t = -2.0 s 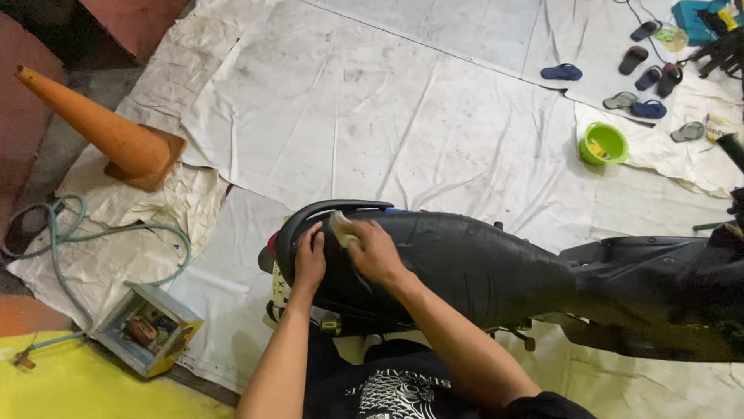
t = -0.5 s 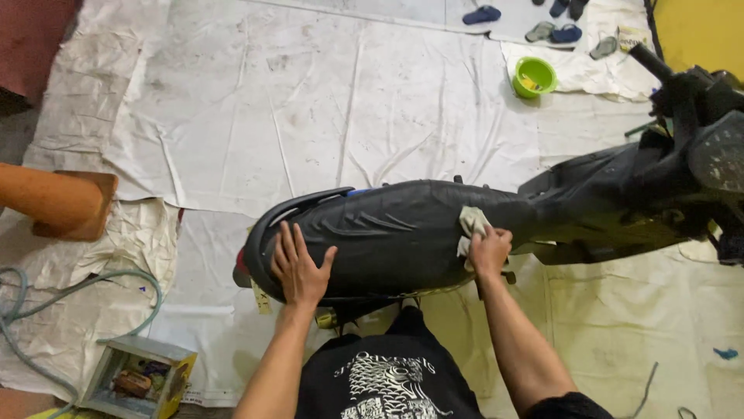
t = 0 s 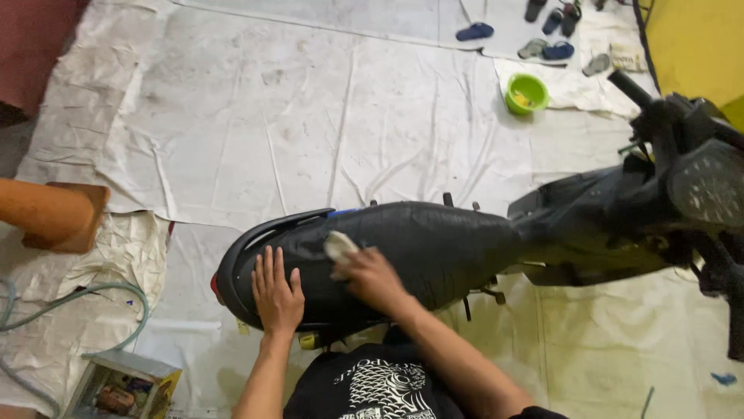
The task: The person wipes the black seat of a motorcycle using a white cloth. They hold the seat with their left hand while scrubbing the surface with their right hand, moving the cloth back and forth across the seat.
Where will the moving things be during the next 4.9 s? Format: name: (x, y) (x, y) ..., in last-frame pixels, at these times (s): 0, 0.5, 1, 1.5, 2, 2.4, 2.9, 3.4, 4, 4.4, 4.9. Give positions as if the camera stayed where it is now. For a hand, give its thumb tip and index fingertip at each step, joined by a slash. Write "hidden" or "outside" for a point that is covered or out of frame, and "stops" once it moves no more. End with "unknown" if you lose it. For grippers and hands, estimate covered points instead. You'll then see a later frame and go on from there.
white cloth: (339, 248) (383, 190) (378, 199) (390, 203) (447, 208) (284, 267) (362, 242) (381, 230) (392, 269) (335, 263) (416, 228)
left hand: (297, 269)/(280, 248) (303, 243)/(289, 226) (311, 247)/(292, 231) (313, 248)/(292, 233) (284, 265)/(263, 250) (271, 269)/(264, 249) stops
right hand: (347, 288)/(334, 271) (380, 203)/(378, 187) (397, 208)/(389, 206) (397, 226)/(382, 212) (444, 229)/(439, 210) (316, 316)/(294, 302) (366, 253)/(382, 230) (372, 253)/(377, 239) (389, 297)/(390, 294) (319, 302)/(315, 271) (418, 247)/(424, 234)

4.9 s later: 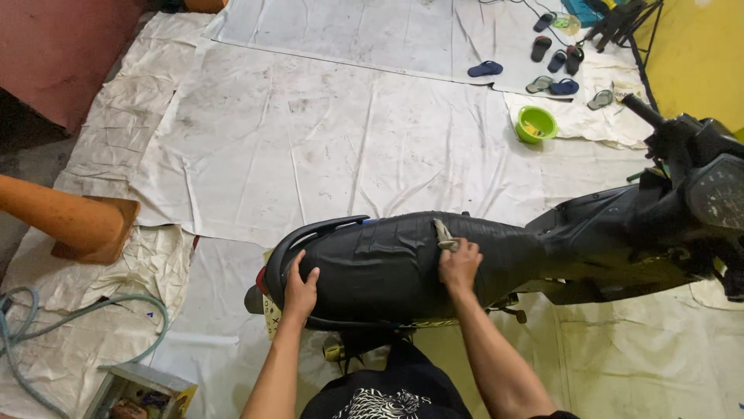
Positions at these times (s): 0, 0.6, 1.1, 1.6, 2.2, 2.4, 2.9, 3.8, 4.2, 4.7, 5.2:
white cloth: (444, 236) (384, 248) (424, 239) (406, 239) (348, 231) (351, 269) (378, 248) (422, 239) (432, 239) (424, 233) (387, 259)
right hand: (446, 254)/(453, 242) (395, 255)/(392, 243) (429, 221)/(429, 215) (390, 211)/(402, 211) (357, 237)/(346, 239) (352, 245)/(332, 242) (394, 255)/(388, 241) (416, 253)/(445, 227) (429, 257)/(437, 241) (407, 253)/(429, 234) (399, 264)/(399, 263)

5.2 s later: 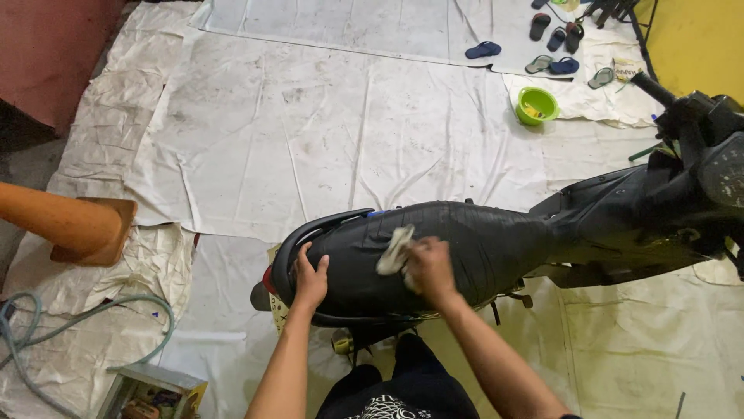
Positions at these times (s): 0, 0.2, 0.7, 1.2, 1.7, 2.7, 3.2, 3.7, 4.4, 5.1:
white cloth: (396, 251) (419, 237) (396, 269) (415, 256) (453, 250) (461, 203) (480, 236) (386, 226) (436, 207) (441, 221)
right hand: (409, 256)/(408, 254) (422, 242)/(430, 224) (402, 262)/(410, 244) (435, 237)/(433, 230) (459, 248)/(465, 237) (467, 210)/(462, 202) (485, 216)/(471, 206) (386, 247)/(376, 244) (441, 217)/(435, 212) (431, 236)/(440, 210)

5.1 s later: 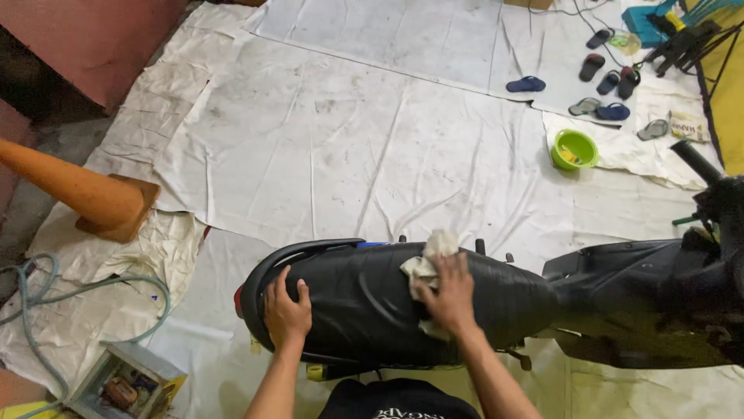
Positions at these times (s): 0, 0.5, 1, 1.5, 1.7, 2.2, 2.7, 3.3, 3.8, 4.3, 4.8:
white cloth: (428, 268) (436, 275) (356, 291) (378, 271) (376, 269) (365, 273) (357, 257) (397, 307) (415, 273) (383, 301) (435, 279)
right hand: (414, 282)/(429, 255) (436, 241)/(433, 238) (374, 300)/(357, 287) (381, 329)/(378, 294) (385, 297)/(375, 283) (351, 273)/(369, 243) (362, 257)/(363, 249) (418, 308)/(405, 304) (410, 301)/(411, 287) (382, 284)/(419, 258) (425, 265)/(468, 256)

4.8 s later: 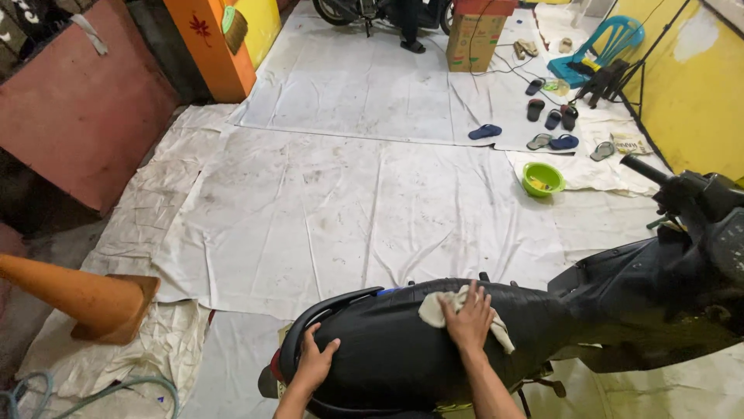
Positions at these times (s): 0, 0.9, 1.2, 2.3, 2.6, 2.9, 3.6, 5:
white cloth: (451, 308) (410, 323) (408, 321) (409, 321) (414, 319) (392, 331) (407, 340) (422, 308)
right hand: (439, 297)/(476, 281) (398, 322)/(422, 292) (423, 302)/(435, 291) (376, 337)/(397, 302) (409, 315)/(416, 293) (396, 338)/(403, 296) (411, 337)/(409, 318) (422, 322)/(424, 302)

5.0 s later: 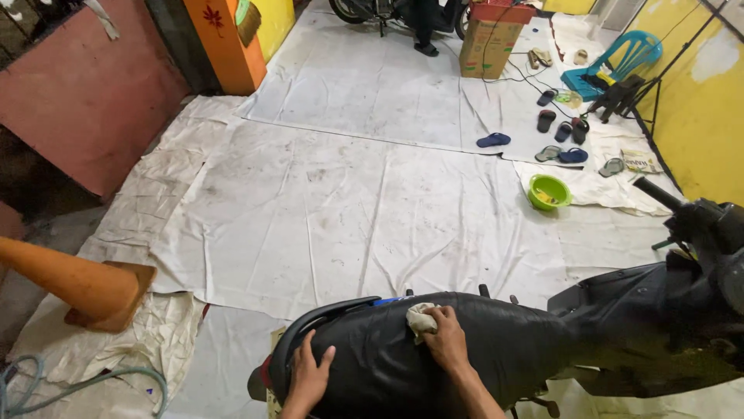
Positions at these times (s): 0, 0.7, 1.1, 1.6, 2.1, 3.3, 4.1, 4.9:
white cloth: (421, 319) (428, 329) (475, 295) (411, 340) (426, 310) (422, 333) (365, 382) (428, 337)
left hand: (332, 350)/(311, 331) (326, 342)/(310, 335) (324, 341)/(310, 332) (322, 343)/(312, 336) (323, 341)/(314, 333) (316, 341)/(313, 331) (303, 339)/(314, 329) (344, 357)/(311, 334)
right hand: (420, 333)/(424, 313) (435, 348)/(433, 316) (477, 299)/(485, 292) (421, 364)/(422, 348) (431, 326)/(426, 300) (438, 315)/(426, 305) (385, 407)/(364, 396) (415, 366)/(421, 327)

